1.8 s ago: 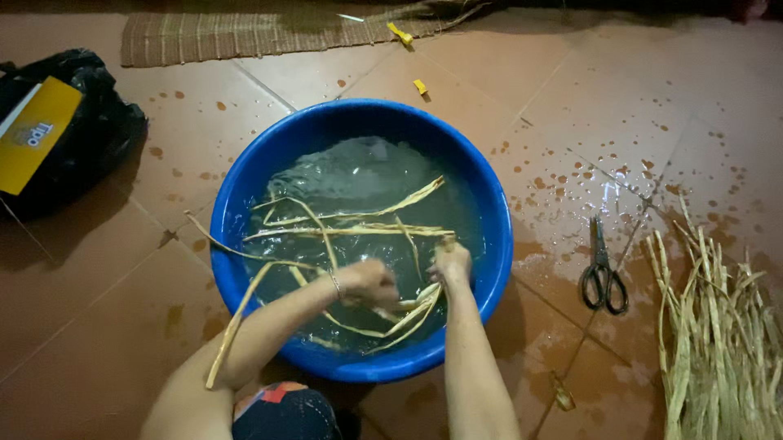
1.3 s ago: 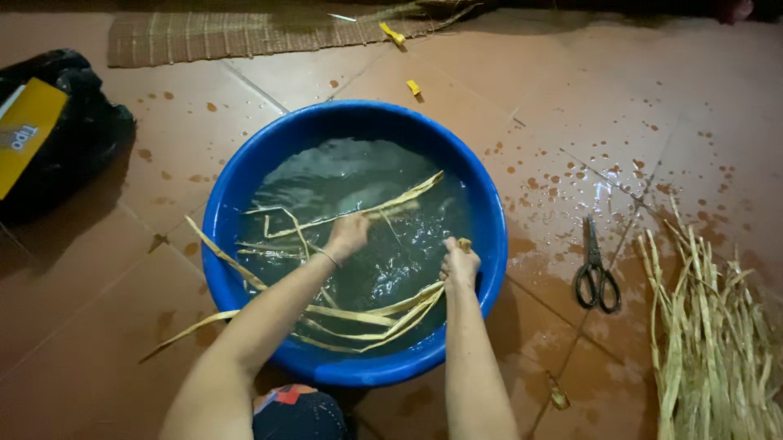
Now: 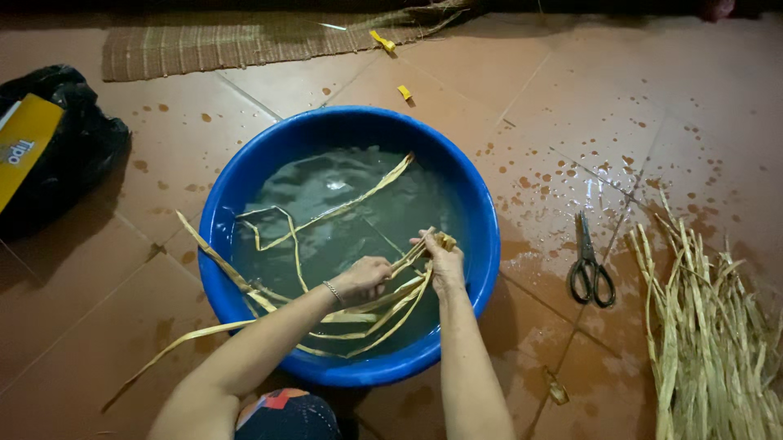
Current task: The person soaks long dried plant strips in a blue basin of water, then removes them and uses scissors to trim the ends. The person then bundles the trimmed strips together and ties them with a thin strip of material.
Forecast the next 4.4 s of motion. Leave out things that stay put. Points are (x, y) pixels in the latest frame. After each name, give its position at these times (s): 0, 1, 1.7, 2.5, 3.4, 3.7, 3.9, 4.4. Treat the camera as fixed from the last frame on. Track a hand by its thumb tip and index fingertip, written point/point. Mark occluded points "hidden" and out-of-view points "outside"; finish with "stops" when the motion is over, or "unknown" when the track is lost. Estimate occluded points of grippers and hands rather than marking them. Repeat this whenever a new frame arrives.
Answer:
bunch of thick dried plant stalks: (361, 318) (357, 311) (356, 325) (380, 277) (370, 273) (358, 299) (360, 326) (361, 322)
left hand: (388, 272)/(391, 278) (410, 241)/(411, 231) (415, 251)/(411, 261) (402, 279)/(393, 280) (311, 254)/(313, 243) (369, 226)/(372, 206) (378, 212)/(380, 187) (399, 263)/(401, 267)
right hand: (428, 232)/(422, 231) (433, 231)/(427, 230) (416, 242)/(410, 239) (482, 206)/(471, 209) (460, 216)/(468, 213) (405, 266)/(401, 254) (402, 256)/(406, 266) (419, 235)/(415, 233)

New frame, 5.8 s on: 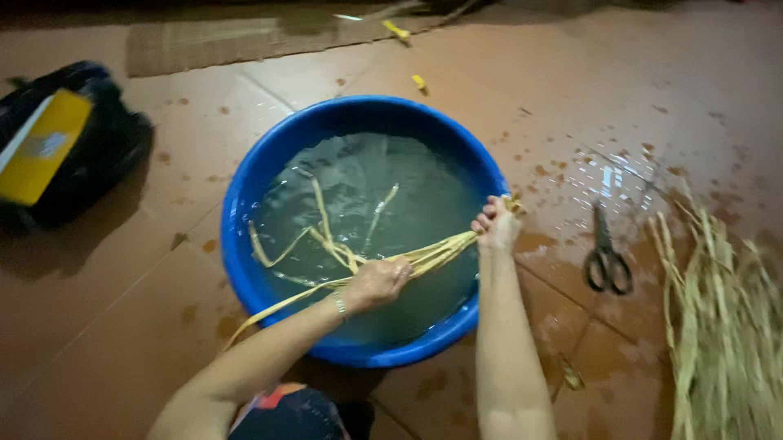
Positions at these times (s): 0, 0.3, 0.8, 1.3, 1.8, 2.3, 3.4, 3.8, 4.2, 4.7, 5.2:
bunch of thick dried plant stalks: (385, 271) (383, 262) (403, 257) (356, 265) (370, 239) (349, 262) (362, 213) (377, 193) (356, 188) (370, 210) (358, 262)
left hand: (408, 272)/(406, 269) (396, 277)/(393, 276) (328, 261)/(327, 259) (384, 273)/(400, 257) (390, 242)/(389, 240) (378, 272)/(385, 263) (408, 233)/(415, 245) (394, 179)/(395, 189) (353, 144)/(358, 155) (326, 131)/(336, 147) (319, 159)/(326, 176)
right hand: (497, 196)/(492, 199) (518, 197)/(510, 201) (584, 216)/(568, 224) (451, 220)/(445, 240) (487, 212)/(495, 203) (429, 273)/(425, 270) (431, 243)/(432, 247) (399, 246)/(412, 254) (402, 280)/(419, 285) (457, 321)/(476, 313) (458, 351)/(467, 343)

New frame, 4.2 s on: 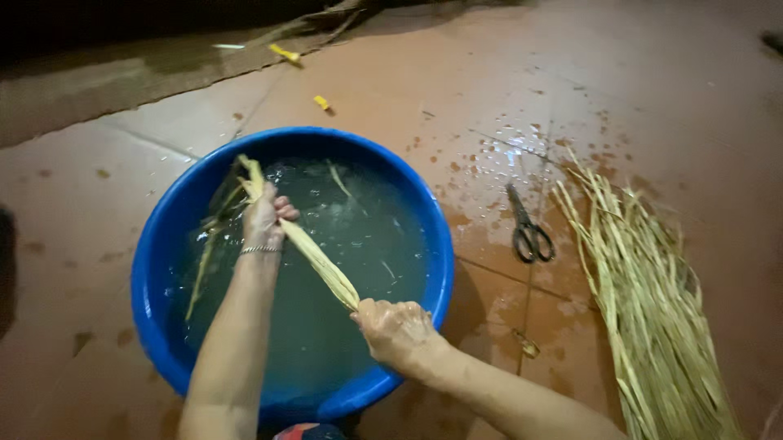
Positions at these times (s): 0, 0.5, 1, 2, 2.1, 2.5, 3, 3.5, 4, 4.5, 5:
bunch of thick dried plant stalks: (288, 227) (307, 248) (307, 305) (652, 292) (655, 324) (668, 353) hidden hidden hidden hidden hidden
bunch of thin pale strips: outside outside outside outside outside outside outside outside outside outside (735, 334)
left hand: (273, 183)/(281, 194) (239, 177)/(255, 192) (238, 211)/(250, 227) (620, 244)/(607, 227) (590, 334)/(588, 314) (511, 356)/(508, 354) (474, 348)/(477, 348) (472, 354)/(473, 354) (489, 341)/(492, 342) (624, 339)/(626, 333) (547, 338)/(539, 348)
right hand: (355, 317)/(373, 317) (417, 344)/(433, 331) (426, 369)/(432, 358) (737, 433)/(762, 413) outside outside outside outside outside outside (656, 327)/(659, 321)

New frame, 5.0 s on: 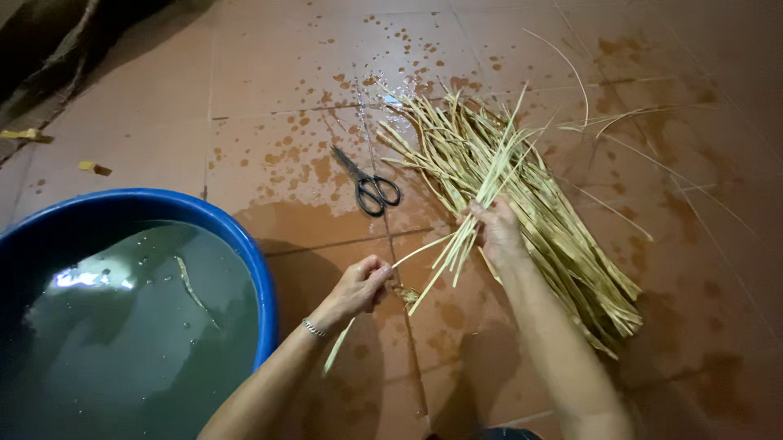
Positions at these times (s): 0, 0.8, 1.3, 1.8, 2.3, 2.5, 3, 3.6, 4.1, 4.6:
bunch of thin pale strips: (492, 186) (477, 207) (482, 208) (498, 207) (425, 210) (424, 215) (351, 216) (233, 182) (199, 203) (194, 255)
black scissors: (365, 182) (365, 182) (365, 182) (365, 182) (365, 182) (365, 182) (365, 182) (372, 187) (383, 203) (341, 170)
left hand: (387, 267)/(389, 279) (389, 294)/(385, 290) (342, 257)/(340, 259) (335, 238)/(341, 239) (373, 209)/(385, 208) (379, 224)/(385, 224) (361, 232)/(361, 234) (238, 206)/(253, 218) (197, 223)/(213, 218) (203, 278)/(218, 262)
right hand: (473, 204)/(477, 196) (449, 251)/(454, 230) (475, 255)/(469, 251) (477, 240)/(468, 237) (403, 287)/(398, 284) (414, 283)/(403, 284) (378, 302)/(385, 312) (382, 212)/(382, 197) (388, 212)/(401, 194) (362, 190)/(354, 157)

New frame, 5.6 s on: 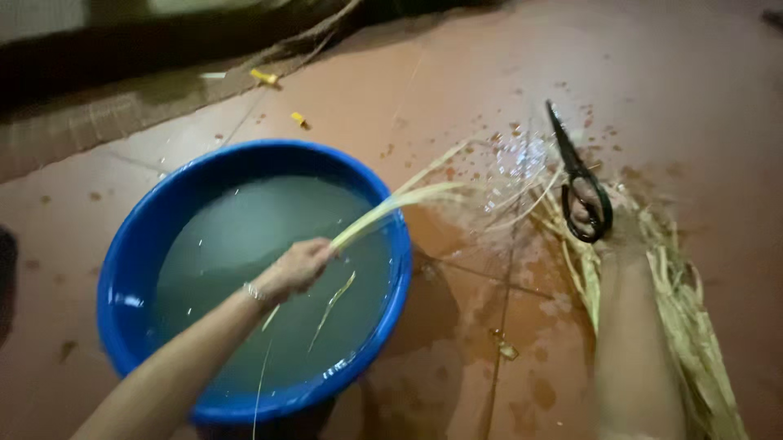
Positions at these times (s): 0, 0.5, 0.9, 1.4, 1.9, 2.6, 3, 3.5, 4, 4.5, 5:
bunch of thin pale strips: (355, 229) (319, 173) (302, 172) (275, 170) (254, 171) (267, 175) (279, 178) (313, 186) (315, 196) (313, 210) (315, 215)
black scissors: (576, 175) (485, 240) (382, 300) (437, 279) (420, 404) (469, 341) (487, 328) (454, 304) (401, 311) (407, 293) (421, 276)
left hand: (331, 249)/(337, 258) (322, 184)/(328, 183) (308, 185)/(315, 188) (285, 177)/(289, 183) (263, 176)/(266, 181) (272, 187)/(280, 187) (286, 189)/(293, 191) (329, 194)/(326, 201) (332, 199)/(331, 205) (347, 235)/(337, 222) (346, 251)/(343, 239)
right hand: (580, 185)/(577, 191) (483, 242)/(486, 241) (375, 311)/(384, 288) (433, 295)/(435, 283) (455, 406)/(413, 401) (462, 350)/(451, 338) (483, 332)/(469, 334) (443, 321)/(453, 296) (392, 321)/(401, 293) (391, 318)/(404, 293) (399, 304)/(413, 279)

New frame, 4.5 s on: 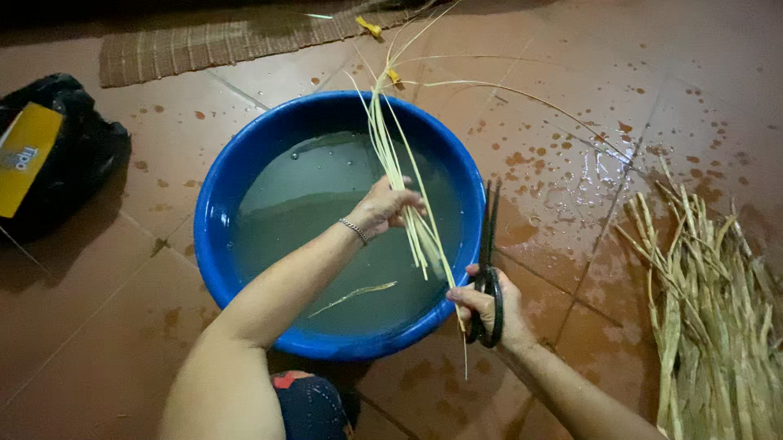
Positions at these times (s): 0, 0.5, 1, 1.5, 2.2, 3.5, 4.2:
bunch of thin pale strips: (391, 165) (392, 171) (418, 190) (384, 124) (392, 123) (457, 165) (402, 228)
black scissors: (486, 271) (499, 257) (468, 253) (489, 248) (488, 234) (485, 167) (483, 142)
left hand: (418, 198)/(409, 182) (414, 213)/(412, 201) (433, 249)/(436, 254) (399, 144)/(408, 152) (386, 161)/(406, 178) (381, 258)/(385, 255) outside
right hand: (453, 291)/(467, 269) (461, 278)/(478, 257) (439, 267)/(451, 250) (480, 244)/(468, 249) (466, 237)/(469, 228) (488, 144)/(465, 163) (435, 141)/(438, 123)

